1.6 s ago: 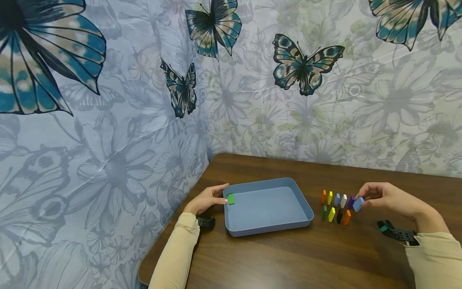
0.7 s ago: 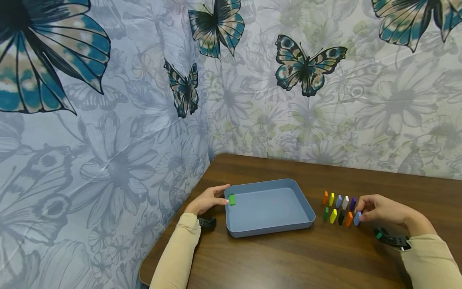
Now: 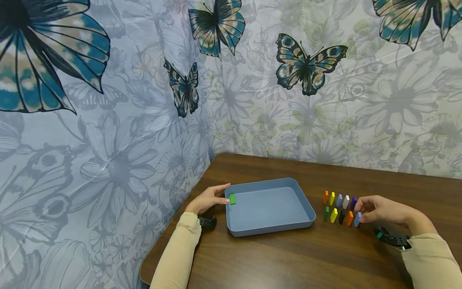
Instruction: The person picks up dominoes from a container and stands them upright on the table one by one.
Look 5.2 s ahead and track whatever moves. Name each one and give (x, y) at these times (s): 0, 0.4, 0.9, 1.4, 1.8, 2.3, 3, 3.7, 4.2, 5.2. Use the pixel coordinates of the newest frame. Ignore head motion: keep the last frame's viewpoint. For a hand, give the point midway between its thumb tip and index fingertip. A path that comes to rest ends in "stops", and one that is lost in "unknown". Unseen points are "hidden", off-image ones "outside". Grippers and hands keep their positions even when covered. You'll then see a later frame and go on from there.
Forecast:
right hand: (362, 217) (359, 205) (313, 185) (269, 183) (248, 189) (233, 195) (231, 200) (234, 203) (237, 206) (238, 207)

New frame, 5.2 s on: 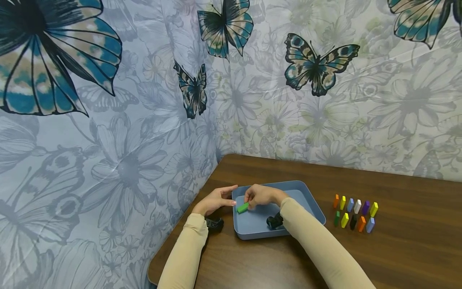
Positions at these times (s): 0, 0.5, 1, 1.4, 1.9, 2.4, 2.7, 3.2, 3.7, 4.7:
bright green domino: (243, 208) (246, 208) (251, 198) (254, 194) (260, 192) (270, 193) (280, 192) (297, 193) (331, 191) (379, 202)
right hand: (247, 209) (249, 207) (252, 197) (255, 192) (259, 189) (268, 189) (279, 188) (298, 190) (334, 190) (386, 202)

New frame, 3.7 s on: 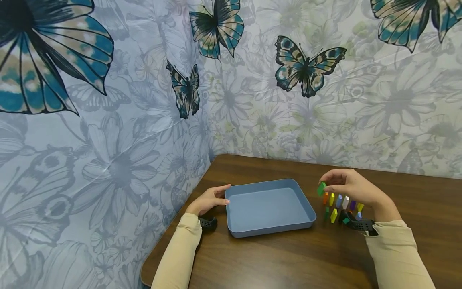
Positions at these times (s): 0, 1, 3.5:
bright green domino: (321, 189) (365, 198) hidden
right hand: (324, 188) (372, 198) unknown

